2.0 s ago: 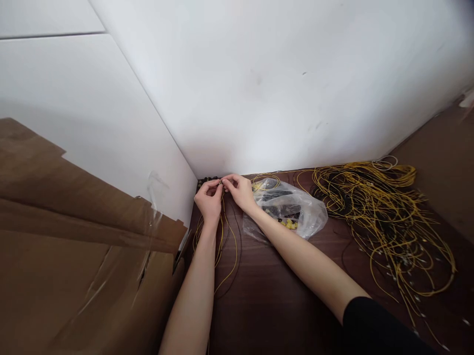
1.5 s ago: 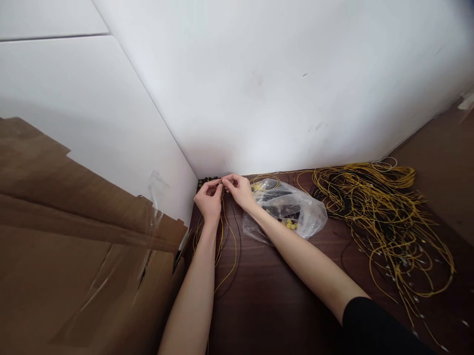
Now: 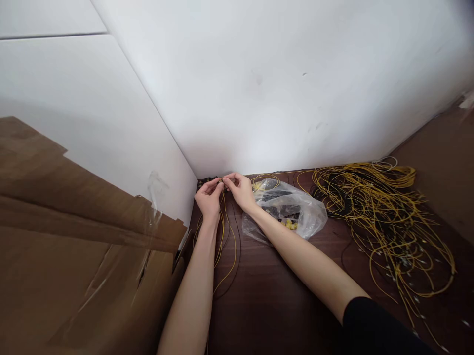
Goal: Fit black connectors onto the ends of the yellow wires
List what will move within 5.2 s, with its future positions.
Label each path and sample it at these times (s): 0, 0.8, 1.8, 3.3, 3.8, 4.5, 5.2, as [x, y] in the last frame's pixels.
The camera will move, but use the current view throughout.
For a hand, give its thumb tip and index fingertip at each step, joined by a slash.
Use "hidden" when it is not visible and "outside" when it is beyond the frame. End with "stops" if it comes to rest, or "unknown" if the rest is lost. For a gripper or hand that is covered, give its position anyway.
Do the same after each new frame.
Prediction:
left hand: [223, 183]/[219, 179] [224, 182]/[219, 179] [222, 183]/[219, 180] [210, 187]/[211, 183] [213, 191]/[217, 185] stops
right hand: [223, 178]/[223, 180] [223, 177]/[224, 179] [221, 177]/[222, 181] [224, 182]/[219, 180] [220, 191]/[216, 190] [222, 190]/[219, 188] [228, 179]/[227, 179]

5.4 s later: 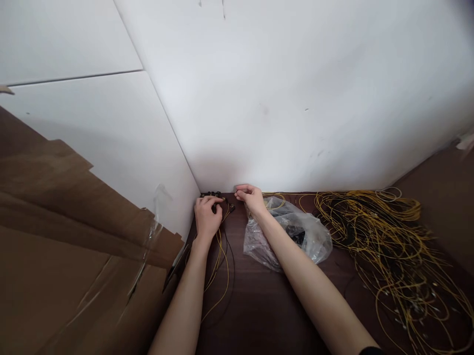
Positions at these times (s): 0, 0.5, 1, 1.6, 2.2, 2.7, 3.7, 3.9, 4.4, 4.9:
left hand: [218, 205]/[224, 202] [210, 201]/[214, 192] [223, 207]/[223, 198] [226, 198]/[225, 194] [224, 200]/[224, 196] [226, 200]/[226, 196] [226, 200]/[226, 197] [226, 201]/[227, 197] [226, 200]/[227, 196] [224, 200]/[224, 193]
right hand: [236, 191]/[235, 189] [237, 191]/[235, 189] [235, 198]/[228, 197] [229, 197]/[227, 194] stops

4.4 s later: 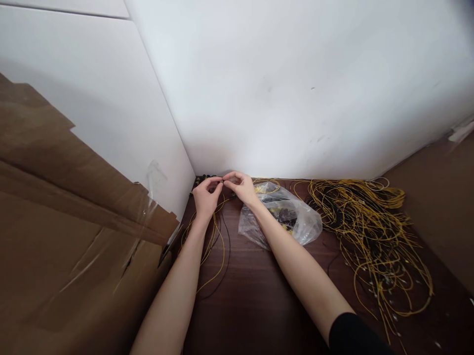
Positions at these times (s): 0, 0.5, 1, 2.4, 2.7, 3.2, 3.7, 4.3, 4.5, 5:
left hand: [222, 183]/[223, 179] [220, 183]/[220, 176] [215, 187]/[223, 184] [308, 222]/[304, 226] [309, 225]/[303, 225] [302, 221]/[297, 222] [303, 222]/[299, 223] [350, 272]/[356, 264] [352, 270]/[354, 270] [351, 266]/[354, 266]
right hand: [224, 182]/[223, 180] [225, 181]/[223, 179] [229, 181]/[224, 176] [374, 267]/[366, 265] [357, 264]/[352, 261] [361, 266]/[359, 269] [375, 268]/[371, 268] [361, 270]/[356, 266] [357, 272]/[353, 267] [359, 270]/[357, 262]

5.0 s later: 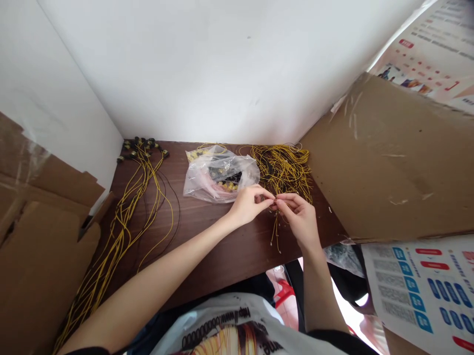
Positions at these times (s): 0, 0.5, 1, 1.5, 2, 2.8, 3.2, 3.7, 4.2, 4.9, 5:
thin black wire: [276, 201] [268, 197] [266, 196] [269, 196] [279, 195] [285, 176] [268, 148] [249, 171] [256, 171] [266, 171] [266, 175]
left hand: [273, 201]/[275, 201] [267, 196]/[268, 196] [263, 194]/[265, 194] [267, 193]/[267, 194] [276, 187]/[278, 188] [289, 153]/[293, 156] [262, 109]/[272, 106] [234, 158]/[238, 158] unknown
right hand: [277, 201]/[277, 197] [284, 202]/[283, 199] [299, 201]/[296, 198] [285, 203]/[284, 200] [277, 201]/[276, 202] [280, 200]/[281, 197] [283, 199]/[283, 194] [299, 212]/[296, 206] [283, 216]/[276, 214] [288, 207]/[285, 207] [294, 204]/[291, 201]

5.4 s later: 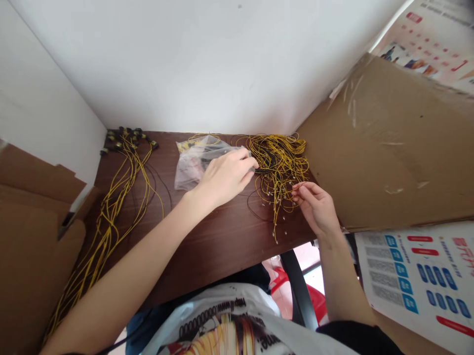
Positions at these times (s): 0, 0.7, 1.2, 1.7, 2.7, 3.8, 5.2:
thin black wire: [260, 172] [260, 178] hidden hidden hidden hidden [234, 244]
thin yellow wire: hidden hidden hidden hidden [274, 223] [278, 233] [234, 246]
left hand: [250, 170]/[255, 170] [254, 176]/[255, 176] [266, 191]/[267, 178] [244, 174]/[251, 172] [265, 213]/[262, 217] [270, 218]/[271, 217] [258, 191]/[261, 192]
right hand: [300, 188]/[300, 187] [293, 191]/[294, 183] [290, 192]/[287, 186] [292, 194]/[293, 181] [277, 230]/[276, 231] [285, 245]/[285, 250] outside

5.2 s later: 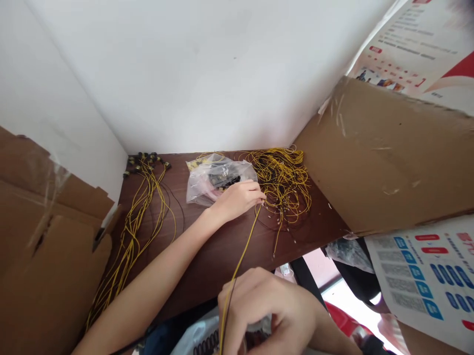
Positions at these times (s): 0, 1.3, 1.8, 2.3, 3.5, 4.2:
thin black wire: [244, 248] [216, 242] [222, 214] [231, 212] [192, 178] [243, 180]
thin yellow wire: [245, 249] [231, 235] [227, 212] [234, 213] [192, 178] [243, 179]
small black connector: hidden hidden [239, 188] hidden [180, 162] hidden
left hand: [263, 200]/[266, 200] [257, 194]/[261, 196] [254, 187]/[256, 187] [258, 192]/[259, 191] [159, 95]/[187, 144] [260, 177]/[264, 183]
right hand: outside [270, 221]/[268, 225] [279, 223]/[283, 231] [258, 192]/[255, 192] [269, 181]/[267, 180] [279, 184]/[276, 182]

